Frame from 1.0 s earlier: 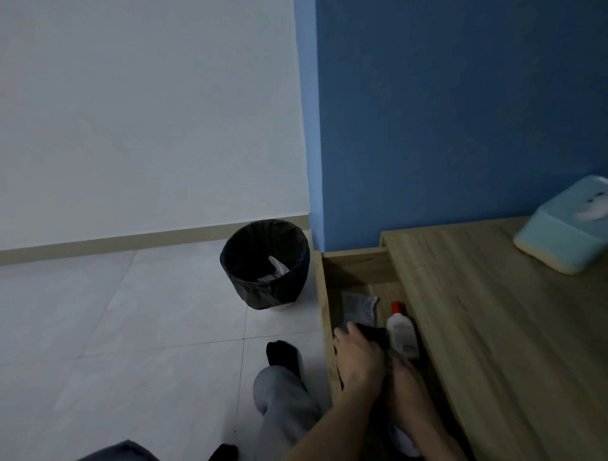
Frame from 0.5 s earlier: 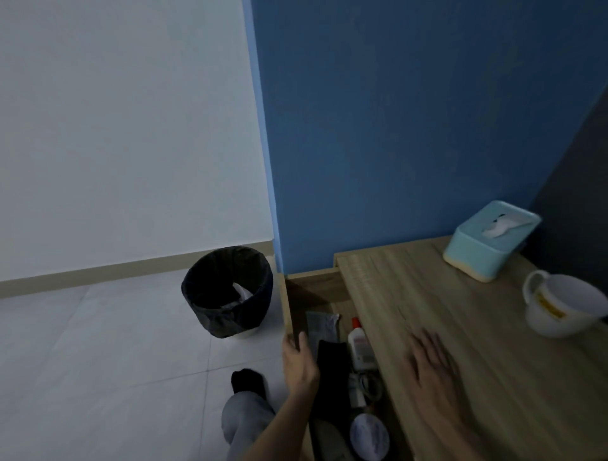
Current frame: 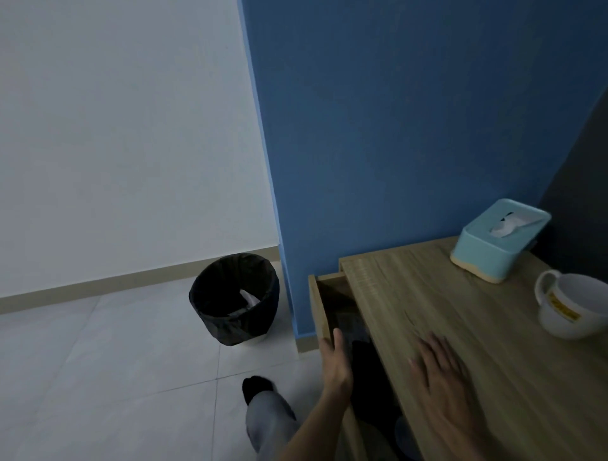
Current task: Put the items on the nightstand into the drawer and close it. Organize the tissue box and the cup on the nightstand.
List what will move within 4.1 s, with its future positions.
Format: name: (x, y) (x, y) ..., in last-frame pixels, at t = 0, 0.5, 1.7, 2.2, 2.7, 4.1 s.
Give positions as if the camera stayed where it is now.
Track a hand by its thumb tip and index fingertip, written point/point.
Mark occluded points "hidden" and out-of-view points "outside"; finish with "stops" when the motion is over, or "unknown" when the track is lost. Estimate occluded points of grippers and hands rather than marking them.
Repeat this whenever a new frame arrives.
light blue tissue box: (499, 240) (499, 240) (498, 233) (504, 244) (511, 267) (517, 254)
white mug with yellow label: (575, 305) (575, 305) (575, 305) (581, 306) outside outside
left hand: (335, 329)/(333, 332) (371, 311)/(364, 325) (522, 252)/(499, 229) (512, 269)/(484, 260) (503, 255)/(508, 234) (518, 232)/(529, 220)
right hand: (417, 350)/(421, 355) (417, 350)/(417, 350) outside/(582, 275) (604, 293)/(580, 313) (569, 328)/outside (567, 317)/outside

